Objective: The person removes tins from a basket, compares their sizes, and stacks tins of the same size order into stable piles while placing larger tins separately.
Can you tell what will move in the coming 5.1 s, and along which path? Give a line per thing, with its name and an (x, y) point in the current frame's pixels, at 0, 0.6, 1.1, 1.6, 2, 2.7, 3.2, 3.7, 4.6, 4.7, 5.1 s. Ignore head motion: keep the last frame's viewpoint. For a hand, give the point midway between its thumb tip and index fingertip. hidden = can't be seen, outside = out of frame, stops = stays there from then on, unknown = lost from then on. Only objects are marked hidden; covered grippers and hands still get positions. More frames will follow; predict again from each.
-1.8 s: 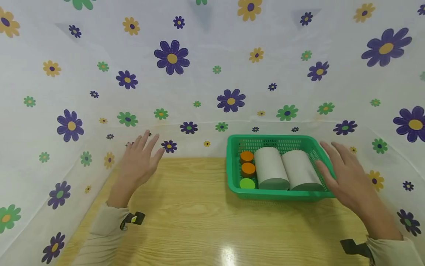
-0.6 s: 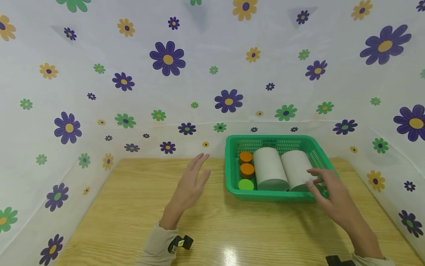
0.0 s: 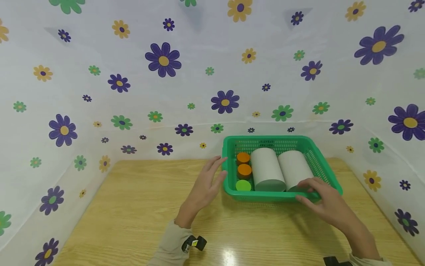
small green tin: (243, 186) (243, 186) (243, 186) (243, 186) (243, 186) (247, 185) (247, 186) (247, 181) (243, 174) (242, 173) (234, 172)
left hand: (227, 163) (243, 166) (249, 172) (251, 178) (251, 180) (249, 183) (247, 183) (250, 184) (249, 174) (248, 173) (240, 171)

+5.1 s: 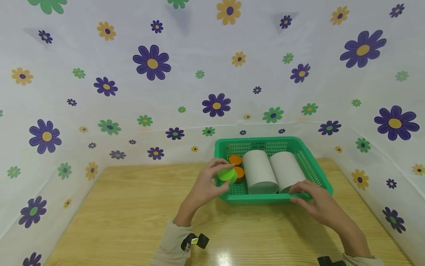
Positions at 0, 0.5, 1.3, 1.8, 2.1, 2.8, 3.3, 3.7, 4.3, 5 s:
small green tin: (226, 175) (217, 170) (188, 167) (182, 170) (180, 173) stops
left hand: (232, 174) (224, 169) (196, 164) (189, 167) (188, 170) (187, 173) (188, 172) (186, 168) (189, 163) (201, 161)

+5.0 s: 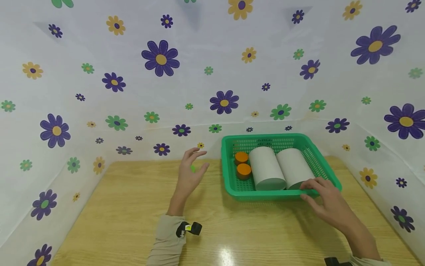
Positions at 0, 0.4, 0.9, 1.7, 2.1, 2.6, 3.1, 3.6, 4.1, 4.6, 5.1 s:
small orange tin: (244, 171) (244, 171) (244, 171) (244, 171) (244, 171) (248, 170) (248, 171) (247, 170) (247, 166) (243, 165) (232, 164)
left hand: (208, 158) (221, 159) (238, 153) (250, 154) (251, 164) (251, 169) (250, 170) (249, 167) (249, 163) (247, 163) (237, 164)

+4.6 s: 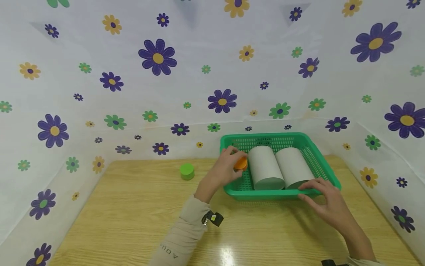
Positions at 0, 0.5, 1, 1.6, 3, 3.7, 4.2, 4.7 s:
small orange tin: (241, 164) (230, 163) (214, 162) (197, 158) (184, 162) stops
left hand: (245, 163) (236, 163) (220, 160) (202, 156) (188, 159) (189, 162) (189, 161) (188, 157)

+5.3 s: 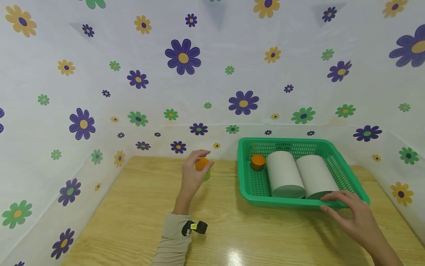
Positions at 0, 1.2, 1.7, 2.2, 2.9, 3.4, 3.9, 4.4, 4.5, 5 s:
small orange tin: (258, 162) (258, 162) (258, 162) (258, 162) (261, 163) (261, 162) (260, 161) (262, 163) (261, 162) (247, 162)
left hand: (213, 156) (255, 153) (265, 154) (265, 159) (264, 161) (263, 161) (264, 162) (267, 162) (266, 161) (253, 160)

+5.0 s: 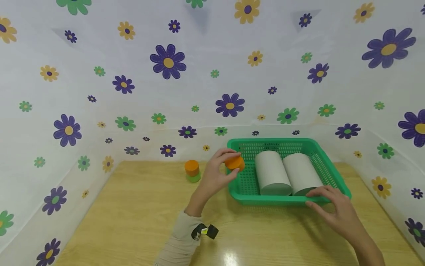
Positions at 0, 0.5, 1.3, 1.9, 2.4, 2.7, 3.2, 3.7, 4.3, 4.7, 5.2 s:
small orange tin: (234, 163) (216, 156) (186, 153) (188, 159) stops
left hand: (241, 160) (220, 154) (192, 151) (192, 156) (194, 158) (195, 159) (195, 159) (199, 154) (227, 160) (242, 157) (256, 157)

